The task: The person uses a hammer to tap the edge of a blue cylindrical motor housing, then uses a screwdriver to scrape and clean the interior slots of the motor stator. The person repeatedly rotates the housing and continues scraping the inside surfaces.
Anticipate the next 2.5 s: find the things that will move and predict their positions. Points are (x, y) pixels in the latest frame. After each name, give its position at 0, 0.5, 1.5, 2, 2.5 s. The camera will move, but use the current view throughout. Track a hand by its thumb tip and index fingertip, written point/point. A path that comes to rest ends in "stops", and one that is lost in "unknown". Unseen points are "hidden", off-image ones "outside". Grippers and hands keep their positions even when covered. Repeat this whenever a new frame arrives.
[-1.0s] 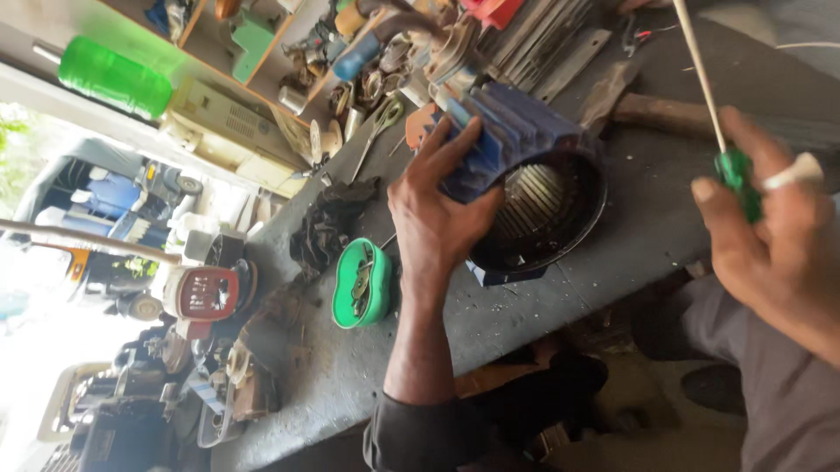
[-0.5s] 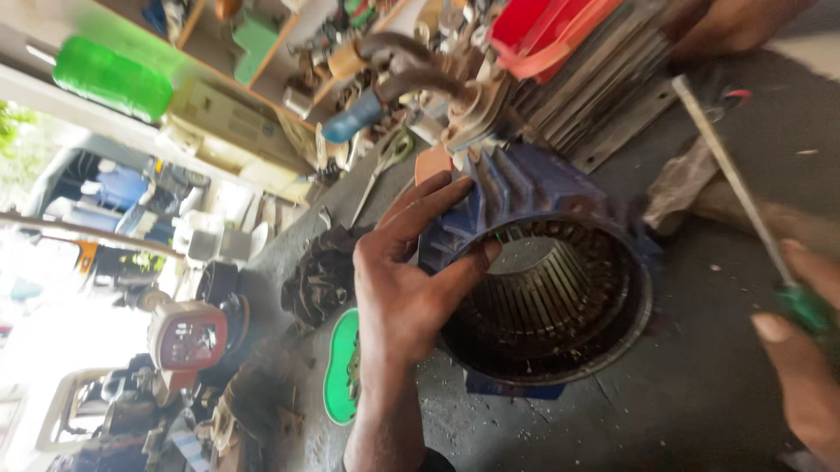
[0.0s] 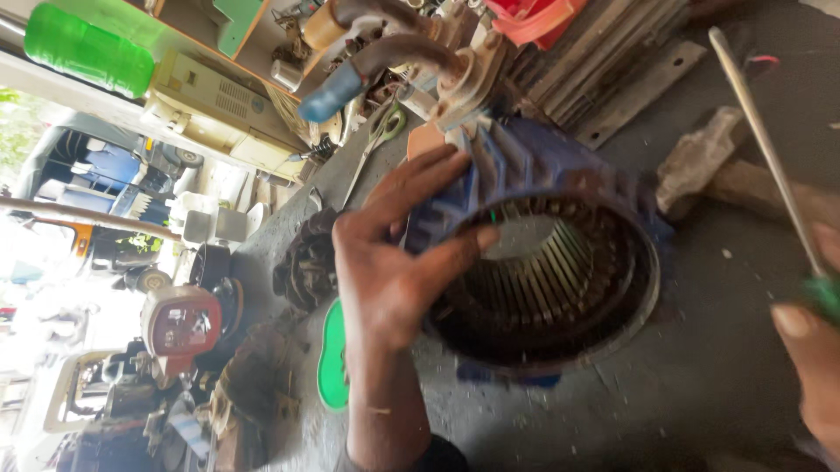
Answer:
blue finned motor housing: (538, 249) (535, 297) (515, 315) (505, 354) (554, 425)
long green-handled screwdriver: (785, 194) (809, 265) (814, 247) (782, 303) (796, 347)
left hand: (485, 239)/(458, 154) (488, 270)/(462, 189) (445, 315)/(427, 228) (444, 381)/(406, 318) (537, 455)/(506, 404)
right hand: (774, 302)/(807, 267) (794, 347)/(834, 285) (810, 350)/(834, 283) (791, 374)/(813, 330) (753, 334)/(775, 299)

